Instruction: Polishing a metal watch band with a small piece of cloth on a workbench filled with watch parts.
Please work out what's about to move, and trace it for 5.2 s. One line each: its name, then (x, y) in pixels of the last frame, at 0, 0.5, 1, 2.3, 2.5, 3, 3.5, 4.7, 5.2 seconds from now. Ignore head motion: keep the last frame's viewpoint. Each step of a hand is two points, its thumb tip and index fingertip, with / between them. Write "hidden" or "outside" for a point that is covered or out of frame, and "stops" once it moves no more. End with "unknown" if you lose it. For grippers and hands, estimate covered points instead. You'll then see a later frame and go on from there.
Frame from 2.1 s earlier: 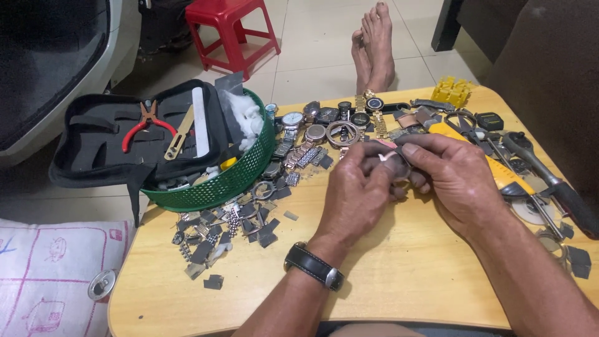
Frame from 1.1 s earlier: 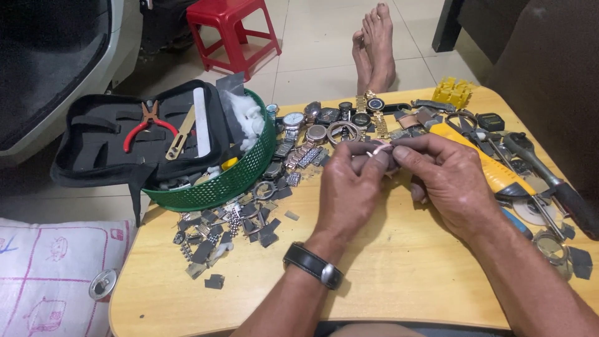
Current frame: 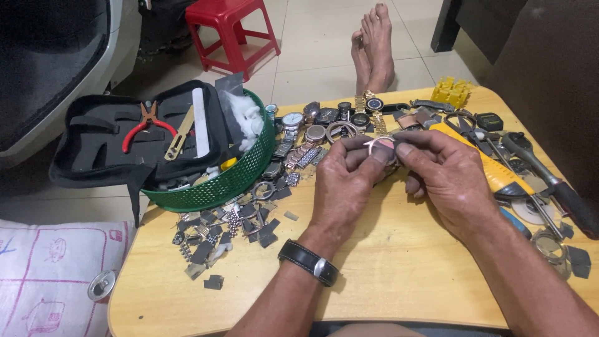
round metal watch case: (382, 153) (390, 164) (391, 167) (392, 168) (389, 170) (394, 163) (399, 173) (390, 163) (386, 156)
left hand: (383, 157)/(371, 139) (394, 167)/(390, 141) (394, 183)/(386, 126) (390, 169)/(373, 130) (390, 174)/(379, 132) (387, 164)/(374, 130) (393, 173)/(383, 131) (394, 162)/(389, 156) (386, 156)/(382, 150)
right hand: (404, 152)/(399, 136) (408, 149)/(398, 142) (403, 154)/(398, 155) (406, 152)/(401, 154) (393, 157)/(391, 160) (413, 149)/(403, 149) (399, 148)/(399, 159) (412, 150)/(402, 144) (411, 152)/(401, 137)

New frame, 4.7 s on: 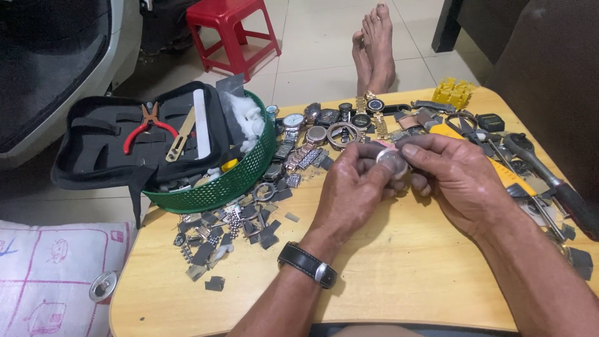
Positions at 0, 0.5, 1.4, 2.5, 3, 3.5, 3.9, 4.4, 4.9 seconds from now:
left hand: (395, 163)/(390, 156) (387, 157)/(383, 151) (392, 164)/(389, 156) (384, 156)/(372, 139) (393, 164)/(381, 154) (392, 167)/(381, 145) (392, 170)/(389, 151) (391, 168)/(387, 143) (391, 171)/(384, 143)
right hand: (413, 151)/(403, 145) (412, 152)/(401, 138) (414, 150)/(405, 136) (406, 152)/(395, 138) (409, 151)/(407, 148) (409, 151)/(408, 145) (411, 152)/(406, 152) (412, 153)/(405, 156) (413, 156)/(406, 159)

